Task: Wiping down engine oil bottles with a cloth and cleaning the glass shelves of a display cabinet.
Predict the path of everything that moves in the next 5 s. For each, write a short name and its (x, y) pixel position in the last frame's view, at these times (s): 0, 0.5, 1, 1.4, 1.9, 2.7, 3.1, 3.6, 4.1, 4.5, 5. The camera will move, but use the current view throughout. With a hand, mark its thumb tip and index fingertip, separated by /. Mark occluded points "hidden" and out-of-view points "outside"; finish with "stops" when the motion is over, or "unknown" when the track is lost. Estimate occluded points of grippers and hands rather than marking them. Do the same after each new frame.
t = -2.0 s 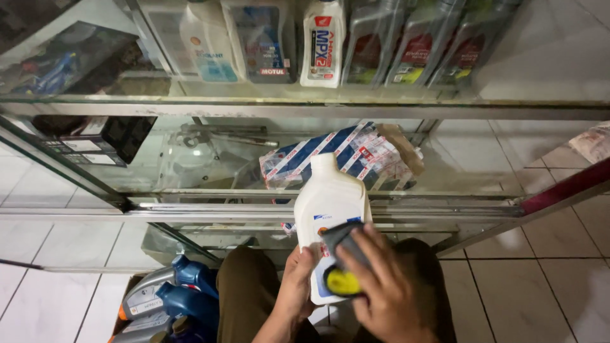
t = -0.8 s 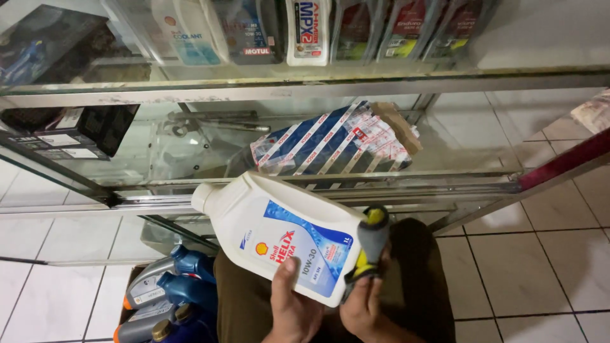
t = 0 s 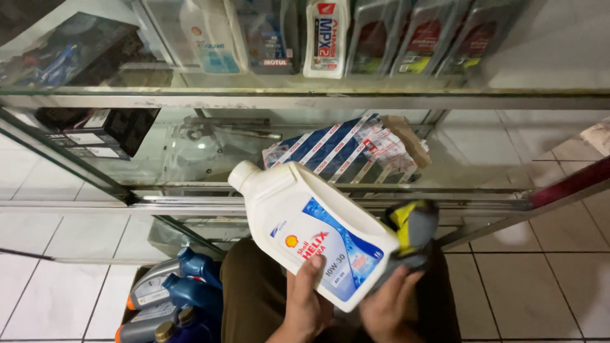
white Shell Helix 10W-30 oil bottle: (315, 233) (292, 235) (333, 269) (340, 267) (296, 237) (285, 237) (302, 256) (286, 252) (295, 251) (295, 240) (278, 241)
grey and yellow cloth: (410, 233) (367, 253) (364, 214) (318, 244) (364, 257) (349, 292) (359, 262) (326, 255) (335, 152) (329, 168) (351, 168)
left hand: (322, 267)/(316, 231) (310, 274)/(296, 231) (325, 315)/(338, 265) (331, 305)/(332, 263) (287, 283)/(295, 239) (314, 295)/(308, 252) (306, 308)/(302, 238) (292, 306)/(291, 240) (284, 294)/(288, 240) (292, 272)/(293, 228) (302, 271)/(282, 234)
right hand: (373, 273)/(399, 268) (357, 274)/(376, 236) (363, 230)/(360, 200) (301, 281)/(296, 247) (352, 283)/(354, 246) (336, 304)/(340, 293) (342, 286)/(355, 230) (318, 290)/(319, 257) (333, 176)/(345, 138) (341, 190)/(325, 157) (336, 268)/(326, 227)

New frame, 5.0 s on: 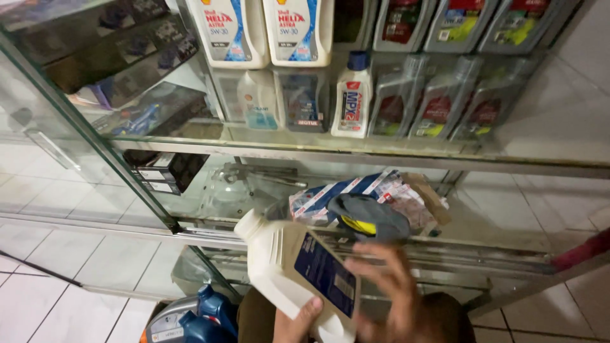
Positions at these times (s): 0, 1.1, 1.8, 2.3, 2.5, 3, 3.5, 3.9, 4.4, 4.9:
white Shell Helix 10W-30 oil bottle: (300, 276) (379, 162) (414, 13) (390, 20) (386, 10) (384, 5) (384, 8) (379, 7) stops
left hand: (320, 307)/(304, 272) (369, 246)/(343, 152) (368, 80)/(362, 59) (340, 63)/(340, 57) (337, 59)/(338, 53) (295, 37)/(301, 30) (240, 0)/outside (254, 11)/outside (257, 19)/outside (251, 23)/outside
right hand: (351, 303)/(344, 264) (442, 240)/(416, 178) (400, 74)/(448, 34) (391, 65)/(408, 33) (391, 55)/(411, 28) (396, 42)/(414, 27) (399, 35)/outside (401, 31)/outside (372, 54)/(356, 22) (370, 56)/(359, 22)

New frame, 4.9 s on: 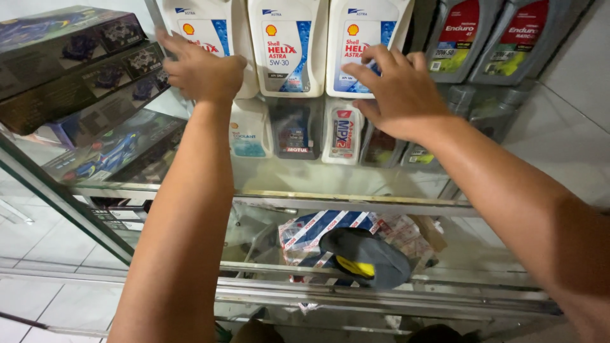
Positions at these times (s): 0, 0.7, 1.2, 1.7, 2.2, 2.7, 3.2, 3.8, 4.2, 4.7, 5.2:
white Shell Helix 10W-30 oil bottle: (367, 44) (360, 70) stops
grey and yellow cloth: (366, 257) (366, 257) (371, 268) (315, 255) (248, 227) (259, 178) (245, 222) (492, 205) (330, 228) (467, 244) (455, 249)
left hand: (232, 57)/(153, 31) (280, 140)/(212, 113) (378, 289)/(374, 263) (244, 242)/(221, 221) (238, 227)/(210, 211) (231, 227)/(209, 215) (245, 230)/(222, 213) (313, 221)/(309, 206) (320, 222)/(309, 203) (320, 223)/(314, 198) (332, 221)/(312, 210)
right hand: (360, 98)/(348, 63) (393, 295)/(404, 296) (388, 282)/(380, 276) (335, 254)/(324, 231) (250, 242)/(264, 240) (251, 198)/(253, 187) (243, 249)/(239, 231) (475, 219)/(490, 242) (321, 251)/(329, 225) (454, 254)/(472, 236) (433, 259)/(441, 230)

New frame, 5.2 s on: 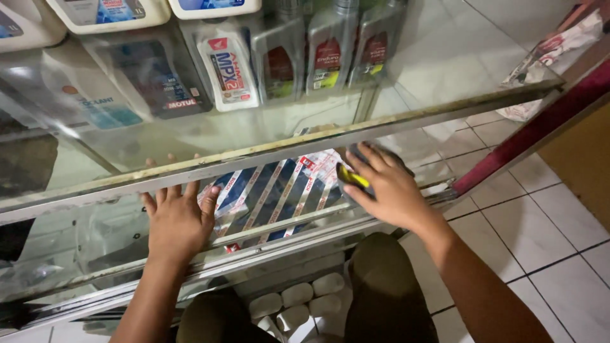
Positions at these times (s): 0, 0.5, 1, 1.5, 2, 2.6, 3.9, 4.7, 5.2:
grey and yellow cloth: (367, 170) (356, 154) (358, 136) (290, 171) (251, 187) (86, 209) (95, 238) (172, 206) (115, 204)
left hand: (225, 183)/(201, 174) (225, 179)/(197, 175) (211, 186)/(187, 176) (213, 189)/(184, 166) (306, 210)/(294, 182) (142, 187)/(107, 171) (153, 209)/(118, 193) (221, 214)/(193, 183) (118, 185)/(113, 173)
right hand: (348, 186)/(351, 153) (329, 169)/(353, 172) (343, 151)/(357, 152) (283, 191)/(300, 180) (320, 151)/(328, 134) (274, 182)/(280, 170) (234, 264)/(233, 241) (296, 184)/(299, 188) (388, 170)/(396, 149)

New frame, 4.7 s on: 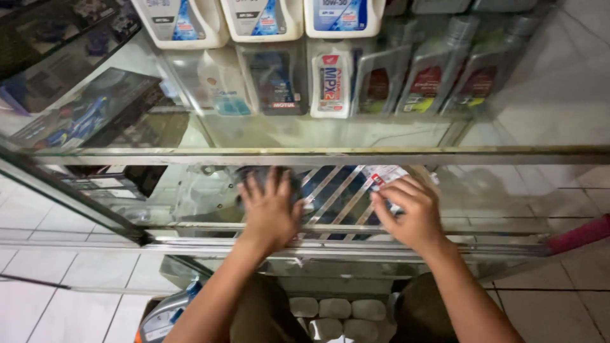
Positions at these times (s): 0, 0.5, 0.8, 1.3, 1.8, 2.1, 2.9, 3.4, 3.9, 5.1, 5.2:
grey and yellow cloth: (267, 186) (220, 175) (349, 171) (260, 195) (442, 204) (325, 189) (221, 179) (425, 157) (485, 149) (507, 196) (498, 192)
left hand: (301, 203)/(286, 172) (226, 160)/(225, 151) (373, 180)/(355, 151) (290, 219)/(276, 181) (476, 246)/(466, 204) (346, 211)/(342, 189) (253, 181)/(245, 177) (456, 189)/(450, 156) (513, 158)/(512, 138) (515, 230)/(520, 204) (506, 236)/(518, 214)
right hand: (375, 194)/(376, 198) (468, 206)/(481, 188) (471, 203)/(489, 186) (465, 202)/(486, 183) (496, 197)/(521, 178) (495, 198)/(518, 180) (482, 194)/(509, 179) (494, 192)/(525, 176) (500, 191)/(536, 176) (525, 202)/(545, 178) (534, 207)/(550, 182)

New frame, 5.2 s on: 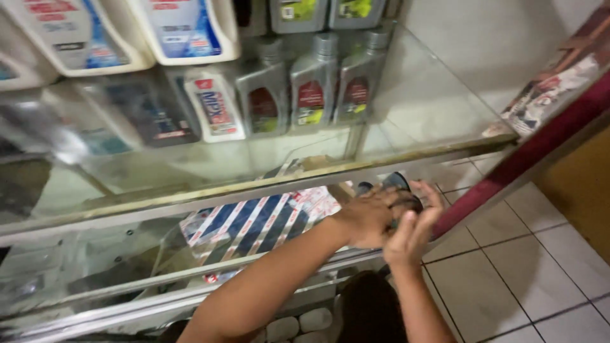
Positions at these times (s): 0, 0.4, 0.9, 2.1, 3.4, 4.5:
grey and yellow cloth: (389, 193) (255, 227) (60, 268) (136, 175) (144, 252) (61, 208)
left hand: (401, 236)/(409, 210) (256, 244)/(263, 205) (95, 266)/(71, 238) (165, 182)/(141, 169) (179, 270)/(152, 235) (108, 195)/(87, 181)
right hand: (411, 210)/(421, 182) (408, 204)/(417, 187) (339, 217)/(346, 192) (289, 226)/(303, 197) (294, 222)/(306, 195) (296, 219)/(310, 195)

